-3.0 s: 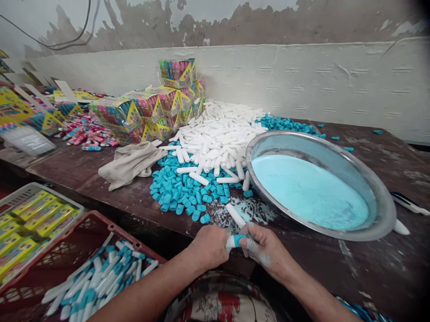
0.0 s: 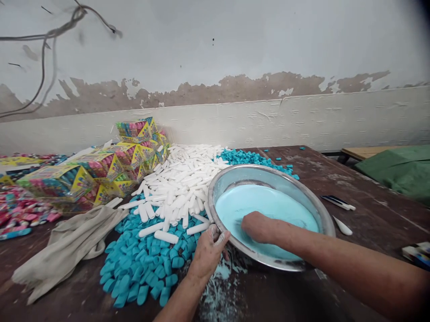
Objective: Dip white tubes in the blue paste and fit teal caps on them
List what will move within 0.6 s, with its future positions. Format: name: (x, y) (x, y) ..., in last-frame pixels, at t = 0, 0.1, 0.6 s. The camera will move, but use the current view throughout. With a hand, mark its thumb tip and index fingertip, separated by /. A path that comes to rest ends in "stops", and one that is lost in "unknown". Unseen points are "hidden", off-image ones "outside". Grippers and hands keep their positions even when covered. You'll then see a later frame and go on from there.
uncapped white tube: (241, 225) (242, 225) (258, 221)
left hand: (231, 229)/(227, 237) (230, 230)/(225, 239) (255, 232)/(255, 227)
right hand: (250, 232)/(247, 237) (250, 232)/(246, 235) (265, 229)/(259, 230)

